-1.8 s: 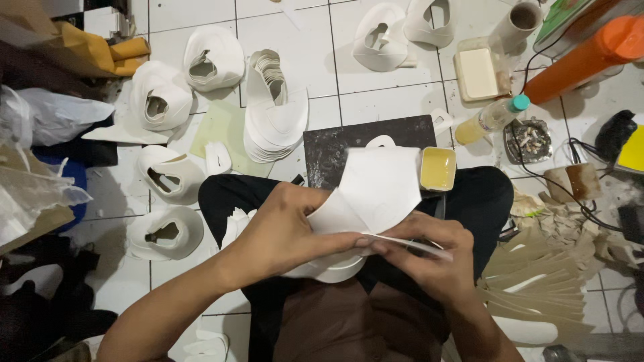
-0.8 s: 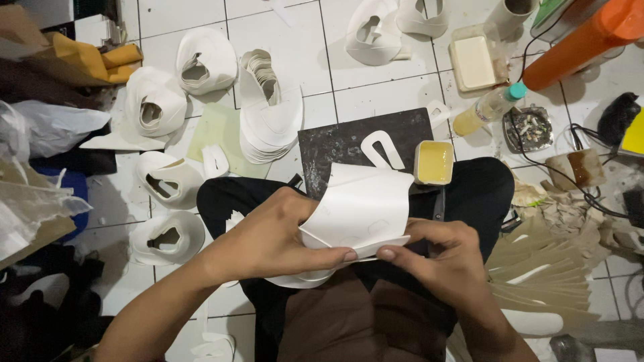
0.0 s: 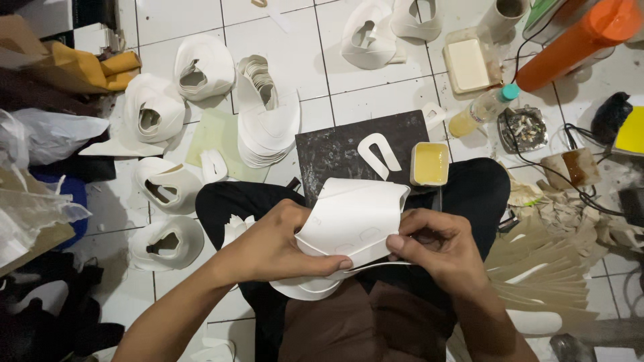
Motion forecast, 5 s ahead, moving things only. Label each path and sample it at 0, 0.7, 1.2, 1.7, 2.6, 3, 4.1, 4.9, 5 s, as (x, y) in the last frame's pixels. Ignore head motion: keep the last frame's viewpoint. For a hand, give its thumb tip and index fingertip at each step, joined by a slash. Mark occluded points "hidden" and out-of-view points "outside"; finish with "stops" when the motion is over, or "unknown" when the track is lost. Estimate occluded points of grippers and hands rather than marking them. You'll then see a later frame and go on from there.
white shoe upper: (349, 227) (354, 231) (353, 220) (318, 242) (337, 203) (341, 197) (335, 184) (325, 171) (316, 159)
left hand: (342, 271)/(339, 254) (358, 261)/(344, 259) (360, 267)/(348, 247) (292, 203)/(281, 165) (344, 234)/(354, 257) (352, 223)/(348, 232) (349, 203)/(335, 213) (358, 192)/(330, 188) (359, 184)/(327, 184)
right hand: (392, 247)/(398, 249) (369, 254)/(374, 224) (363, 228)/(377, 221) (379, 255)/(381, 221) (382, 253)/(368, 233) (397, 219)/(395, 221) (368, 213)/(371, 203) (365, 204)/(366, 190) (365, 212)/(366, 199)

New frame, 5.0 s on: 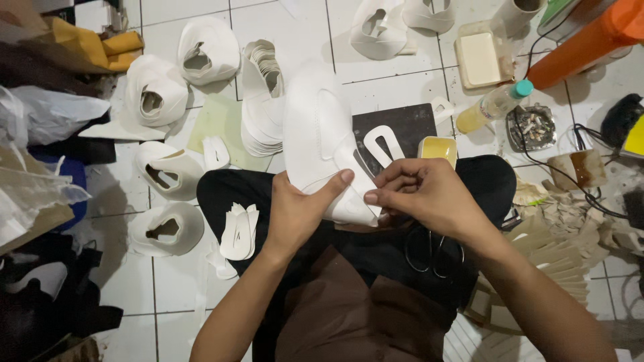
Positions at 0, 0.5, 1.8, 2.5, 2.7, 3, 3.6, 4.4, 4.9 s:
white shoe upper: (324, 149) (316, 143) (347, 189) (375, 200) (375, 219) (377, 210) (360, 206) (154, 74) (157, 90)
left hand: (368, 176)/(333, 175) (351, 169)/(330, 169) (243, 168)/(334, 169) (322, 222)/(329, 195) (341, 211)/(336, 197) (348, 217)/(348, 219) (311, 223)/(327, 208) (166, 94)/(144, 83) (164, 123)/(158, 120)
right hand: (371, 205)/(373, 192) (368, 210)/(371, 201) (371, 219)/(384, 217) (396, 210)/(399, 203) (363, 232)/(381, 220) (368, 241)/(377, 218) (359, 252)/(359, 224) (384, 232)/(377, 221) (423, 220)/(416, 212)

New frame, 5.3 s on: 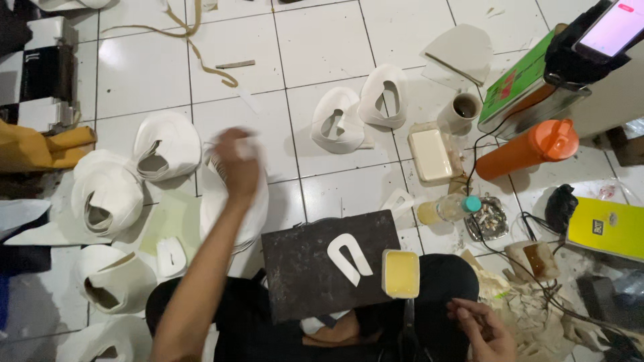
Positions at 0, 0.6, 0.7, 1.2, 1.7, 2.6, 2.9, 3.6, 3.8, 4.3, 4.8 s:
white shoe upper: (383, 97) (396, 88) (377, 42) (294, 263) (284, 285) (269, 293) (274, 283) (296, 275) (292, 283) (276, 329) outside
white U-shaped trim piece: (396, 204) (396, 204) (396, 204) (396, 204) hidden hidden hidden (361, 318) (373, 351) outside outside
left hand: (249, 156)/(250, 139) (373, 104)/(387, 91) (366, 62)/(375, 56) (299, 338)/(305, 338) outside (249, 345)/(260, 326) (282, 332)/(282, 328) (287, 265)/(255, 259) (289, 277)/(253, 267) (254, 360)/(272, 360) outside
right hand: (463, 317)/(458, 307) (449, 338)/(444, 329) (449, 327)/(443, 319) (412, 210)/(412, 204) (363, 201)/(364, 195) (393, 192)/(402, 183) (390, 172)/(400, 164) (382, 315)/(383, 320) (377, 334)/(377, 345) outside outside

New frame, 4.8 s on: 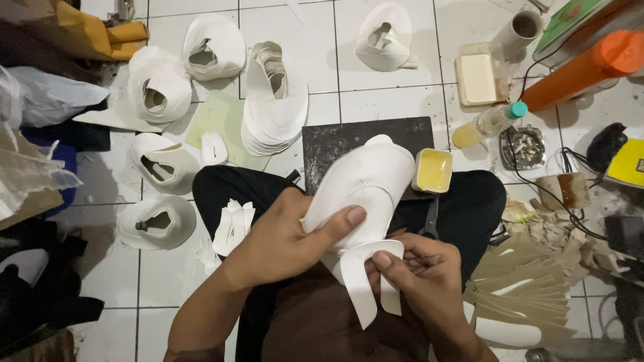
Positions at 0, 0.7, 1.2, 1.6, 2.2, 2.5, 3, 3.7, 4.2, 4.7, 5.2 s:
white shoe upper: (359, 196) (360, 200) (343, 212) (339, 241) (361, 199) (358, 200) (356, 203) (343, 220) (348, 228) (380, 234) (399, 233)
white U-shaped trim piece: (366, 269) (369, 271) (362, 262) (365, 242) (382, 233) (393, 238) (377, 248) (363, 245) (355, 258) hidden hidden
left hand: (360, 220)/(307, 248) (360, 224)/(310, 250) (355, 245)/(344, 245) (325, 233)/(338, 234) (356, 241)/(346, 231) (345, 249)/(343, 233) (341, 254)/(331, 233) (332, 265)/(329, 245) (336, 278)/(333, 260) (371, 280)/(361, 268) (368, 287)/(358, 274)
right hand: (376, 260)/(375, 271) (375, 262)/(379, 273) (360, 251)/(366, 259) (367, 250)/(364, 244) (373, 247)/(377, 238) (373, 253)/(381, 236) (356, 259)/(368, 251) (378, 248)/(391, 246) (387, 248)/(395, 252) (389, 279)/(396, 262) (409, 264)/(417, 252)

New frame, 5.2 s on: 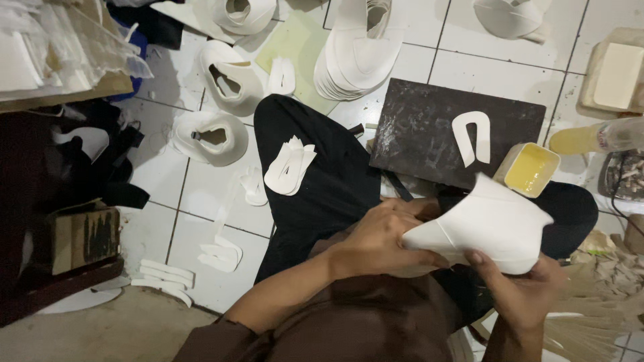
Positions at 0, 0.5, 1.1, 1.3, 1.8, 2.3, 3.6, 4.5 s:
white shoe upper: (483, 227) (467, 190) (439, 184) (440, 179) (427, 176) (435, 180) (414, 143) (457, 180)
white U-shaped trim piece: hidden hidden (480, 215) (470, 218) (459, 226) (449, 232) (436, 190) (447, 203)
left hand: (443, 274)/(428, 256) (416, 195)/(453, 196) (444, 205)/(424, 233) (435, 208)/(421, 229) (435, 220)/(418, 227) (457, 204)/(432, 210) (436, 166)/(419, 183) (434, 209)/(430, 191)
right hand: (474, 260)/(487, 251) (459, 238)/(489, 223) (484, 225)/(478, 210) (469, 238)/(472, 214) (449, 259)/(454, 218) (450, 206)/(459, 199) (430, 229)/(433, 219) (460, 216)/(473, 185)

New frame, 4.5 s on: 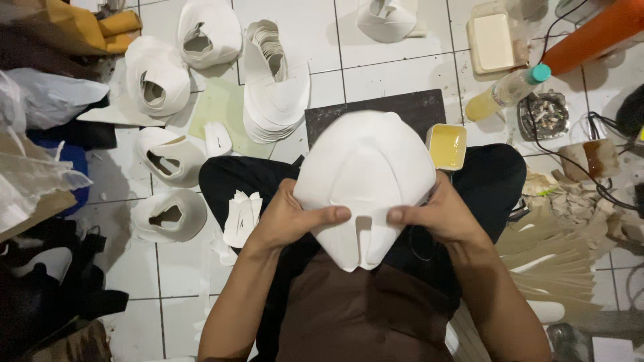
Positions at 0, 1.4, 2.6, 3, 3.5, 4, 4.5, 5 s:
white shoe upper: (364, 186) (328, 169) (357, 205) (353, 200) (352, 204) (379, 200) (383, 213) (383, 216)
left hand: (351, 220)/(346, 205) (351, 190)/(340, 190) (365, 245)/(366, 217) (368, 240)/(361, 221) (337, 221)/(336, 205) (350, 203)/(342, 186) (350, 200)/(347, 216) (372, 236)/(364, 208)
right hand: (379, 217)/(383, 184) (348, 203)/(354, 196) (373, 219)/(389, 206) (384, 196)/(392, 201) (442, 181)/(420, 157) (381, 218)/(388, 202) (383, 231)/(385, 216) (375, 228)/(383, 211)

